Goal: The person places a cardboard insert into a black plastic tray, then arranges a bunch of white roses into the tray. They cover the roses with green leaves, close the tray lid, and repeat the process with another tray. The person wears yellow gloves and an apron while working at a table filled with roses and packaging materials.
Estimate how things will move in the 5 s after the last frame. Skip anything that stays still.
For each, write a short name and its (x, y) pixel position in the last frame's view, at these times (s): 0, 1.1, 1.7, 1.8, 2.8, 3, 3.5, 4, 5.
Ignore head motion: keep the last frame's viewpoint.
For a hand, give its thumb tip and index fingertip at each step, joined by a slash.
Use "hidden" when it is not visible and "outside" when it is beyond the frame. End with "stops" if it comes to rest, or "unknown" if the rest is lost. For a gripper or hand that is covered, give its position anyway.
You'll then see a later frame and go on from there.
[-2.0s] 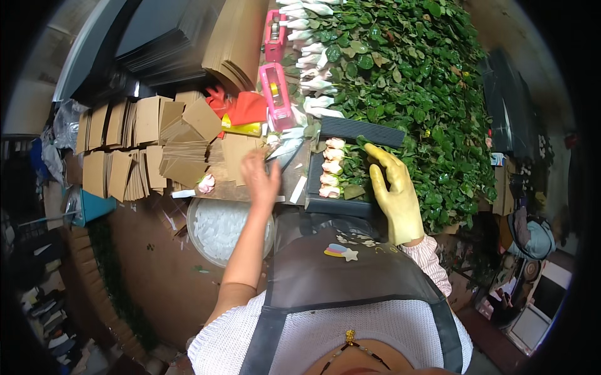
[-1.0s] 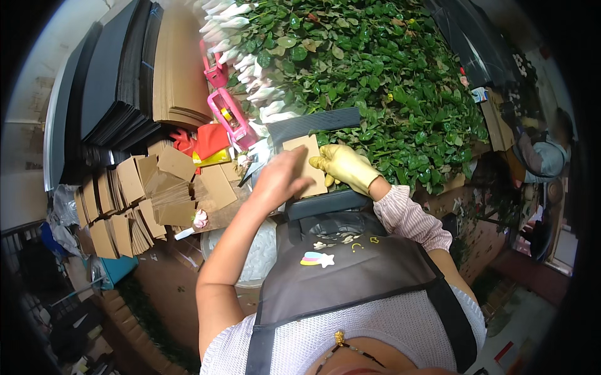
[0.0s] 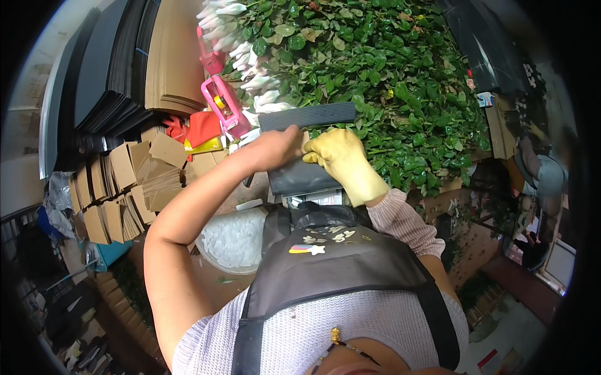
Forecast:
dark stapler: hidden (251, 154) (258, 171) (259, 172) (265, 175) (265, 175) (265, 175) (265, 175) (374, 141)
left hand: (298, 151)/(292, 137) (262, 163)/(248, 154) (253, 195)/(252, 173) (251, 196)/(253, 172) (259, 195)/(258, 185) (260, 188)/(260, 182) (247, 138)/(245, 136) (246, 139)/(246, 136) (311, 180)/(317, 140)
right hand: (310, 159)/(312, 151) (323, 164)/(306, 141) (326, 167)/(308, 144) (327, 167)/(309, 144) (334, 156)/(315, 136) (334, 157)/(315, 137) (333, 162)/(314, 140) (323, 167)/(307, 143) (357, 159)/(365, 147)

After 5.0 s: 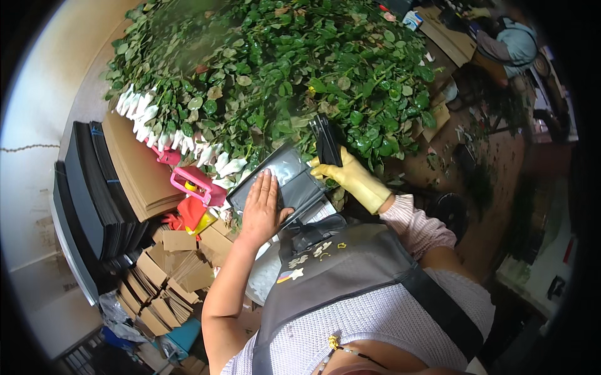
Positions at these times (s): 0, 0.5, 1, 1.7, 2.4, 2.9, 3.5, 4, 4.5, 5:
dark stapler: (325, 141) (321, 172) (322, 183) (239, 231) stops
left hand: (291, 210)/(273, 176) (290, 209)/(273, 178) (294, 225)/(261, 195) (266, 191)/(257, 179) (332, 175)/(308, 143) (221, 196)/(217, 198) (208, 191)/(218, 197) (261, 194)/(258, 199) (215, 203)/(207, 208) (232, 229)/(244, 231)
right hand: (315, 170)/(316, 154) (338, 191)/(335, 169) (314, 205)/(314, 173) (354, 148)/(355, 153) (340, 159)/(336, 171) (302, 202)/(304, 215) (318, 204)/(319, 213) (321, 194)/(318, 201) (313, 201)/(313, 208) (231, 229)/(233, 239)

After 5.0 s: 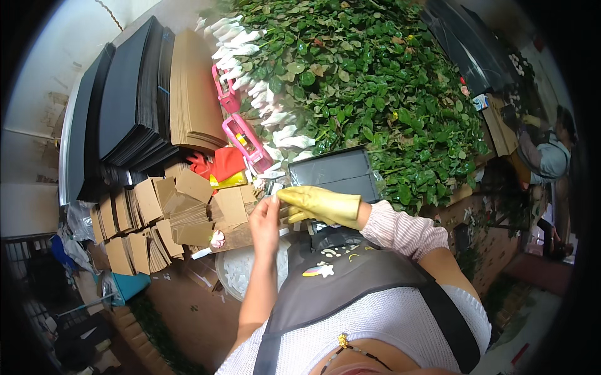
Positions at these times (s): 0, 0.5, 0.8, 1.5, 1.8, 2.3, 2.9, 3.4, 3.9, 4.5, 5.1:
rose bundle in black corrugated wrap: (333, 178) (333, 178) (333, 178) (333, 178) (333, 178) (333, 178) (398, 203) (465, 322) (444, 353) (396, 318) (416, 314)
left hand: (274, 195)/(282, 203) (257, 164)/(258, 171) (281, 156)/(281, 155) (342, 133)/(342, 109) (280, 171)/(269, 153) (239, 203)/(230, 198) (318, 184)/(373, 168) (440, 352)/(476, 304) (426, 366)/(457, 347) (394, 317)/(400, 305) (358, 272)/(358, 262)
right hand: (283, 193)/(273, 205) (296, 211)/(299, 214) (330, 227)/(322, 232) (364, 223)/(349, 226) (362, 227)/(359, 228) (286, 229)/(290, 213) (448, 248)/(452, 231) (469, 340)/(482, 319) (428, 373)/(443, 364) (404, 340)/(399, 333) (427, 327)/(424, 323)

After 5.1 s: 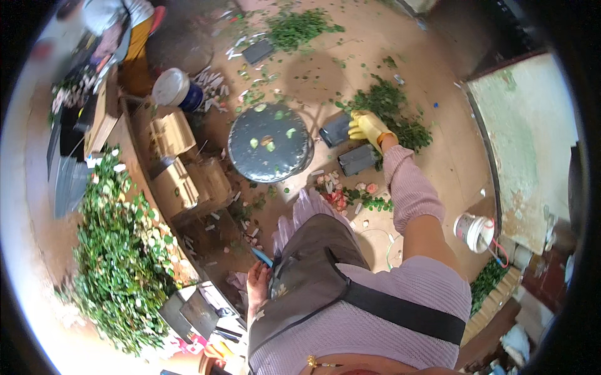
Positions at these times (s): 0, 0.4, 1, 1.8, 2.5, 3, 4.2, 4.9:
black corrugated sheet: hidden hidden outside outside outside outside (150, 340) (191, 314)
left hand: (262, 269)/(259, 262) (219, 288)/(214, 281) outside outside outside outside (178, 342)/(181, 330) (210, 294)/(197, 295)
right hand: (352, 113)/(350, 116) (203, 231)/(190, 221) (186, 325)/(178, 325) (170, 360)/(156, 354) (182, 335)/(177, 334) (188, 329)/(182, 328) (123, 352)/(120, 350) (176, 325)/(174, 325)

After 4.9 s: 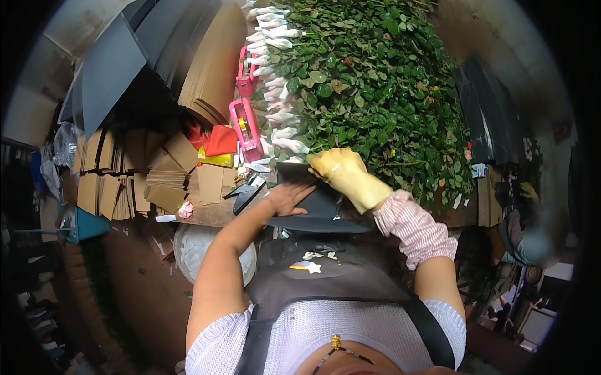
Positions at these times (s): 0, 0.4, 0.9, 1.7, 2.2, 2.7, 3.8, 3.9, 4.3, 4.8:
black corrugated sheet: (315, 199) (316, 201) (313, 190) (324, 164) (321, 186) (317, 194) stops
brown cardboard insert: (210, 184) (210, 184) (210, 184) (211, 185) (267, 190) (303, 198) stops
stack of cardboard inserts: (166, 187) (166, 187) (166, 187) (166, 187) (166, 187) (166, 187) (173, 181) (173, 179) (190, 174) (201, 185)
left hand: (308, 211)/(313, 185) (308, 214)/(311, 181) (310, 214)/(313, 181) (313, 208)/(314, 184) (315, 207)/(320, 189) (245, 199)/(240, 184) (183, 178)/(155, 192) (185, 176)/(163, 183) (202, 178)/(182, 177) (203, 182)/(193, 172)
right hand: (317, 170)/(317, 163) (322, 177)/(325, 166) (315, 235)/(312, 220) (214, 185)/(205, 180) (276, 190)/(272, 182) (310, 194)/(313, 199) (312, 194)/(316, 199) (312, 194)/(316, 199) (311, 193)/(316, 199) (309, 193)/(313, 203)

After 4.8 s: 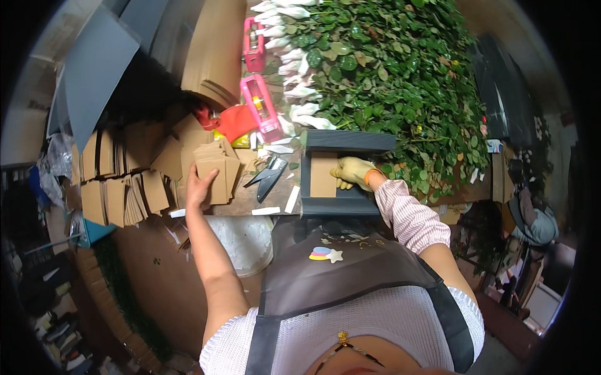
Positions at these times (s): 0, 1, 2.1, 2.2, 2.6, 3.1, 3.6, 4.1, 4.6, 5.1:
stack of cardboard inserts: (216, 172) (237, 171) (242, 176) stops
white rose with leafy stem: hidden hidden hidden hidden (385, 147) (417, 82) (385, 194) stops
white rose with leafy stem: hidden hidden hidden hidden hidden hidden hidden (367, 84) (396, 129) (372, 181)
left hand: (218, 169)/(205, 159) (233, 166)/(215, 158) (312, 191)/(316, 177) (311, 191)/(316, 176) (307, 192)/(314, 179) (309, 193)/(314, 180) (318, 200)/(320, 171) (310, 199)/(316, 190) (313, 199)/(316, 189) (318, 196)/(323, 167)
right hand: (332, 171)/(337, 181) (331, 170)/(335, 177) (405, 145)/(405, 140) (400, 144)/(400, 136) (389, 149)/(389, 145) (405, 80)/(403, 75) (405, 195)/(402, 194) (368, 85)/(364, 76) (423, 134)/(420, 132) (380, 187)/(379, 187)

